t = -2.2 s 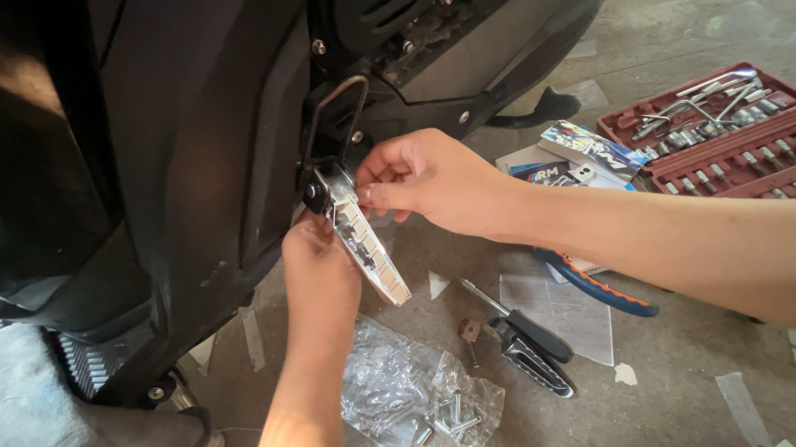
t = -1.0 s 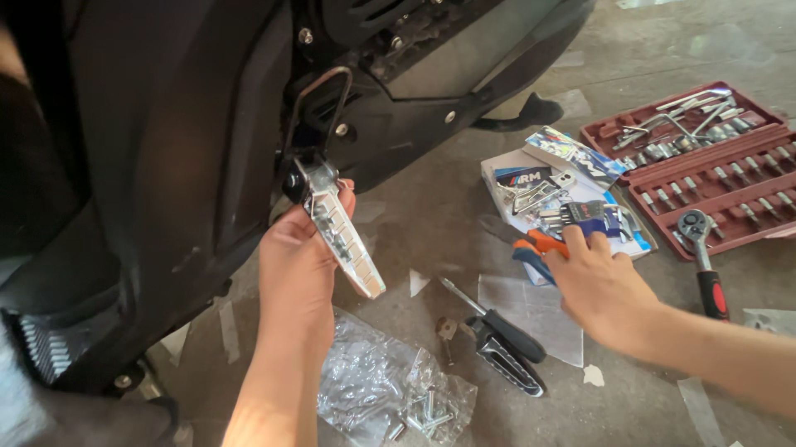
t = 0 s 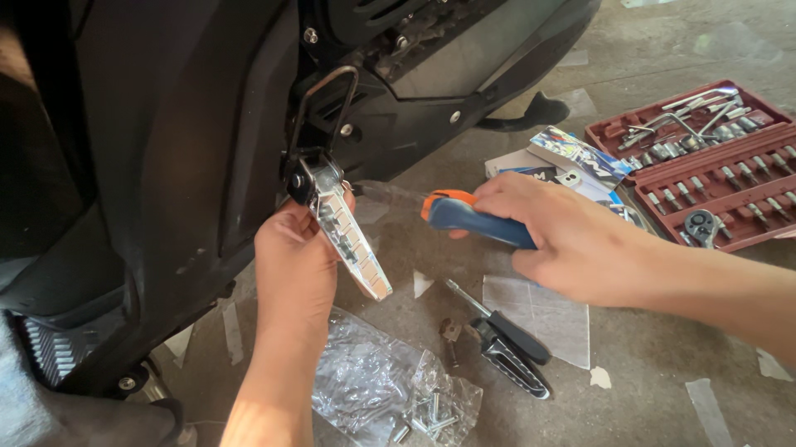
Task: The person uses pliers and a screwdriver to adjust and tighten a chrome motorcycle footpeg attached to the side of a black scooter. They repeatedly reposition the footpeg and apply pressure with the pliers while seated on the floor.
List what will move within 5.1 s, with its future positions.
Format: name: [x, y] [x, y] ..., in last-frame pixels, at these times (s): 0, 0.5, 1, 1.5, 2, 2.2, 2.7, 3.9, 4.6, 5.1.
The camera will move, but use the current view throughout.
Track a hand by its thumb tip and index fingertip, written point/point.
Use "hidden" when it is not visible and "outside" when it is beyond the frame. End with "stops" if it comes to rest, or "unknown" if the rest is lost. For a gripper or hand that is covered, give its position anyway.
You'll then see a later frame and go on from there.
blue and orange pliers: [454, 212] [455, 205] [448, 203] [446, 208] [435, 218] [431, 222] [441, 215] [492, 182] [561, 208] [495, 214]
left hand: [354, 217]/[348, 193] [356, 208]/[352, 203] [351, 207]/[350, 207] [351, 207]/[347, 206] [341, 216]/[343, 198] [346, 217]/[342, 198] [345, 217]/[348, 200] [344, 195]/[346, 179] [332, 220]/[327, 190] [262, 214]/[330, 213]
right hand: [527, 263]/[468, 230] [529, 247]/[468, 223] [531, 245]/[486, 232] [547, 256]/[501, 253] [528, 276]/[495, 266] [508, 295]/[464, 273] [526, 286]/[470, 265] [592, 229]/[509, 194] [597, 248]/[572, 204] [541, 267]/[501, 229]

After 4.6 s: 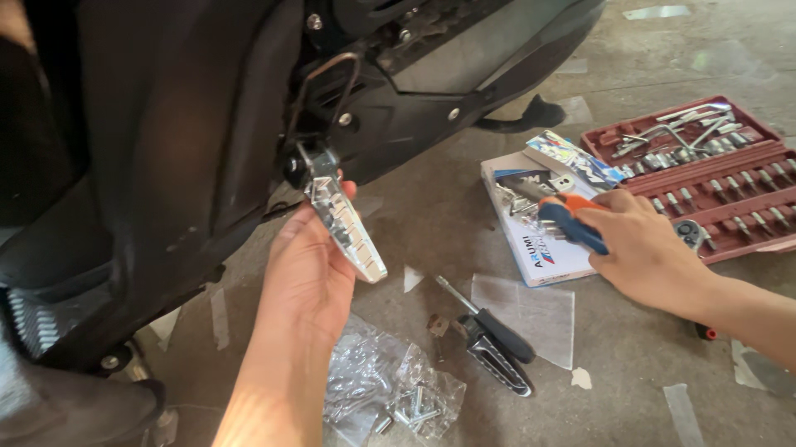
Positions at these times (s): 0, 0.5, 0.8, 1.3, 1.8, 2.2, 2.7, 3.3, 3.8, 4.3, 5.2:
blue and orange pliers: [562, 215] [498, 215] [486, 219] [456, 189] [472, 162] [469, 172] [455, 148] [452, 148] [477, 166] [446, 152] [441, 179]
left hand: [336, 211]/[332, 182] [268, 199]/[335, 204] [283, 158]/[353, 179] [274, 166]/[339, 190] [272, 164]/[333, 185] [277, 165]/[337, 189] [278, 166]/[335, 191] [275, 162]/[338, 191] [272, 160]/[335, 188] [272, 161]/[336, 188] [274, 155]/[335, 194]
right hand: [594, 258]/[572, 212] [539, 271]/[502, 232] [535, 281]/[494, 225] [539, 251]/[474, 196] [536, 221]/[501, 200] [552, 199]/[481, 170] [537, 172]/[474, 149] [530, 171]/[472, 148] [553, 247]/[444, 174] [537, 175]/[459, 152] [493, 226]/[446, 172]

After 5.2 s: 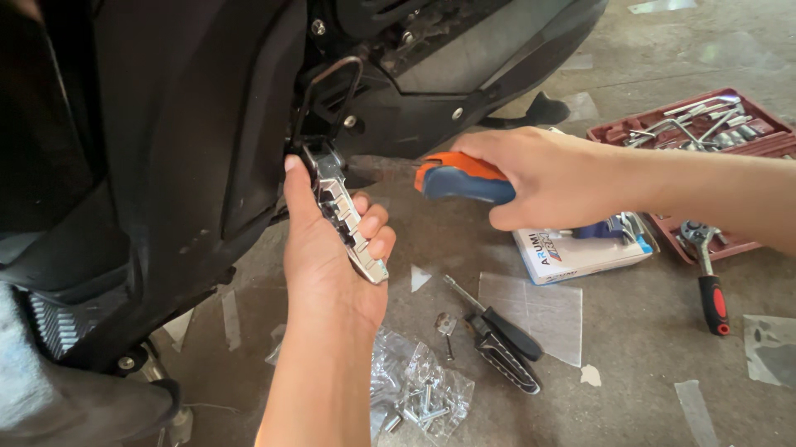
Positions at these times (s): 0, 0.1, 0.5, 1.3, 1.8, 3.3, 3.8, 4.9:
blue and orange pliers: [443, 176] [443, 175] [438, 196] [450, 172] [450, 176] [434, 143] [434, 132] [436, 140]
left hand: [281, 158]/[341, 193] [282, 157]/[341, 194] [279, 157]/[337, 188] [285, 156]/[330, 185] [287, 157]/[350, 168] [281, 158]/[346, 181] [283, 158]/[344, 178] [277, 156]/[348, 168]
right hand: [495, 220]/[448, 169] [497, 218]/[453, 174] [490, 257]/[456, 235] [505, 223]/[467, 198] [518, 207]/[467, 207] [495, 158]/[445, 168] [491, 145]/[451, 159] [497, 158]/[455, 165]

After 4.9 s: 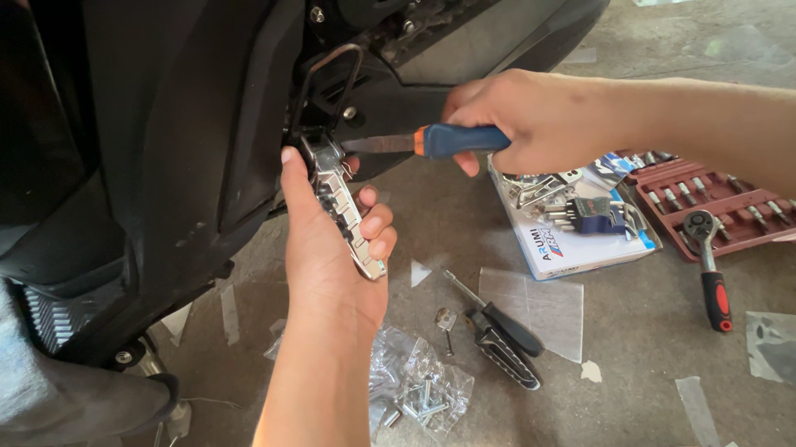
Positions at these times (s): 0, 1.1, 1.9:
blue and orange pliers: [440, 140] [463, 173] [446, 174]
left hand: [281, 151]/[352, 166] [291, 148]/[352, 186] [290, 150]/[346, 191]
right hand: [500, 160]/[459, 166] [511, 215]/[488, 210] [501, 206]/[455, 201]

